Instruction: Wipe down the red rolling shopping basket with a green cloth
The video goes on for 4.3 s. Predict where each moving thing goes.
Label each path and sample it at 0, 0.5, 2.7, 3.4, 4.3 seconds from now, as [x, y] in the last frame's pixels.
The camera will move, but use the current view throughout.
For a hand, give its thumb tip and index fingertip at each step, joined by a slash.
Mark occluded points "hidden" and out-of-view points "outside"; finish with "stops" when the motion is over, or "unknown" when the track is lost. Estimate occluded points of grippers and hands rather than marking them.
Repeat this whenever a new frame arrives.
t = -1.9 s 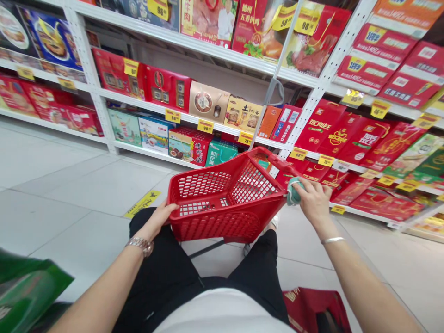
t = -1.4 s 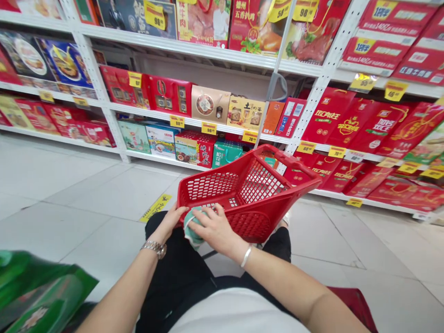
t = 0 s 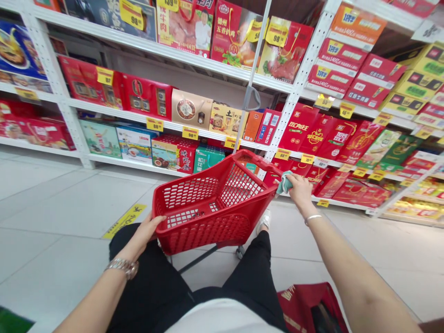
red rolling shopping basket: [212, 205] [211, 205] [222, 199] [220, 199] [211, 192]
green cloth: [284, 183] [260, 198] [184, 231] [238, 207] [211, 198]
left hand: [168, 216]/[166, 210] [166, 217]/[166, 211] [172, 212]/[170, 208] [168, 196]/[157, 197] unknown
right hand: [292, 186]/[284, 177] [264, 201]/[257, 196] [188, 231]/[179, 227] [245, 204]/[237, 201] [215, 192]/[212, 193]

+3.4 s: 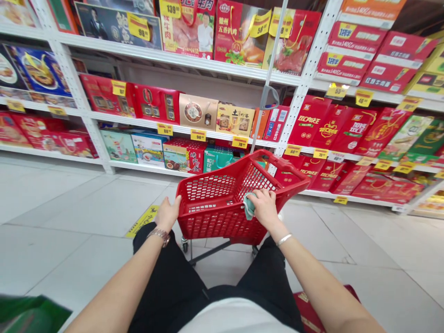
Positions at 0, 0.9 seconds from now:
red rolling shopping basket: [230, 198] [221, 192]
green cloth: [249, 205] [221, 197]
right hand: [255, 203]/[247, 200] [225, 191]/[222, 192]

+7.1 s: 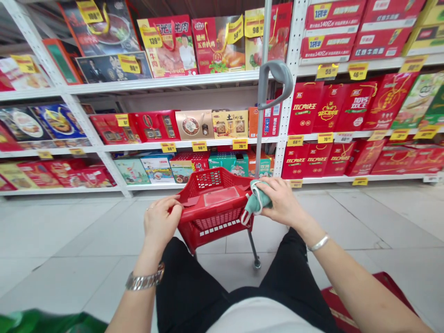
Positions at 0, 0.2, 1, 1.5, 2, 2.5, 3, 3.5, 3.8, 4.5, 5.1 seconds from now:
red rolling shopping basket: [216, 205] [216, 206] [212, 204] [209, 204] [206, 202] [200, 202] [206, 203] [212, 201] [212, 201] [219, 195] [239, 193]
green cloth: [255, 201] [253, 202] [211, 199] [223, 201] [270, 182] [209, 200] [251, 185] [198, 205] [242, 196] [241, 202] [230, 214]
left hand: [177, 205]/[183, 210] [173, 205]/[179, 210] [170, 203]/[175, 208] [165, 202]/[171, 208] [162, 200]/[166, 205] [160, 200]/[163, 207] [165, 199]/[168, 206] [169, 200]/[170, 208] [168, 200]/[169, 206] [182, 195]/[166, 194] [194, 190]/[180, 178]
right hand: [253, 208]/[253, 187] [246, 214]/[250, 185] [216, 203]/[207, 201] [233, 207]/[222, 206] [280, 187]/[266, 175] [214, 204]/[204, 203] [256, 186]/[243, 182] [201, 207]/[195, 205] [248, 194]/[234, 191] [250, 198]/[234, 195] [237, 207]/[223, 202]

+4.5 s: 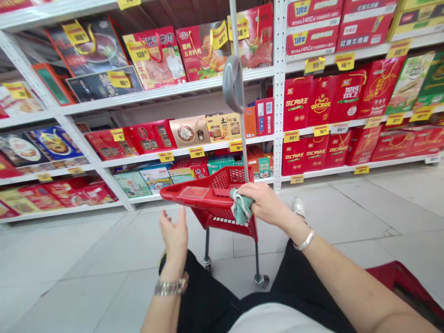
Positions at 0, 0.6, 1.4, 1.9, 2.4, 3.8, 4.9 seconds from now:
red rolling shopping basket: [219, 202] [239, 197] [236, 210] [222, 212] [230, 211] hidden [217, 189]
green cloth: [241, 206] [231, 220] [229, 212] [277, 204] [207, 212] [203, 210] [202, 204]
left hand: [182, 205]/[167, 205] [194, 199]/[179, 187] [167, 200]/[165, 191] [150, 208]/[148, 196] [157, 202]/[155, 192] unknown
right hand: [250, 201]/[234, 200] [238, 211]/[223, 208] [235, 215]/[226, 209] [285, 205]/[273, 201] [215, 213]/[205, 209] [205, 212]/[199, 209] [209, 205]/[200, 203]

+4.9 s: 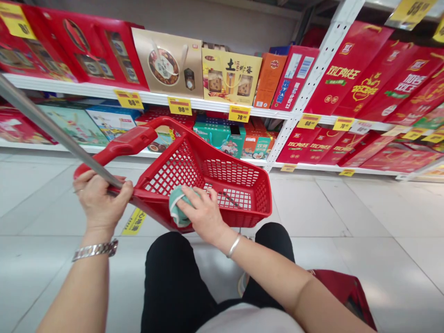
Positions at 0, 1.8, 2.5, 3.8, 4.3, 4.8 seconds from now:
red rolling shopping basket: [205, 185] [174, 187] [172, 187] [197, 190] [202, 185] [199, 183]
green cloth: [180, 206] [235, 206] [197, 247] [226, 233] [207, 242] [183, 250]
left hand: [130, 181]/[124, 186] [162, 204]/[135, 190] [151, 206]/[137, 188] [169, 185]/[157, 178] [185, 230]/[166, 223] [161, 218]/[147, 208]
right hand: [189, 209]/[177, 204] [240, 207]/[233, 209] [199, 255]/[193, 255] [229, 236]/[222, 236] [210, 242]/[200, 241] [185, 255]/[180, 257]

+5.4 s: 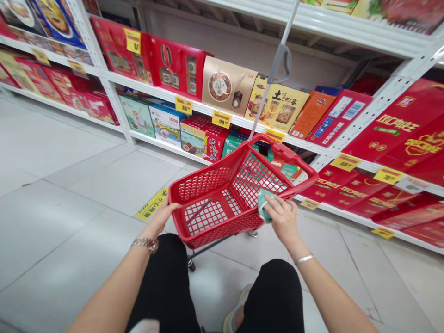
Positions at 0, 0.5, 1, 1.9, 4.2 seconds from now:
red rolling shopping basket: [228, 196] [223, 198] [217, 197] [218, 197] [216, 189]
green cloth: [266, 204] [241, 209] [238, 215] [207, 228] [271, 190]
left hand: [181, 204]/[181, 194] [182, 199]/[182, 191] [174, 201]/[173, 195] [172, 204]/[173, 193] [172, 194]/[162, 199]
right hand: [270, 209]/[261, 206] [246, 211]/[239, 207] [238, 219]/[235, 217] [205, 234]/[205, 233] [274, 188]/[267, 187]

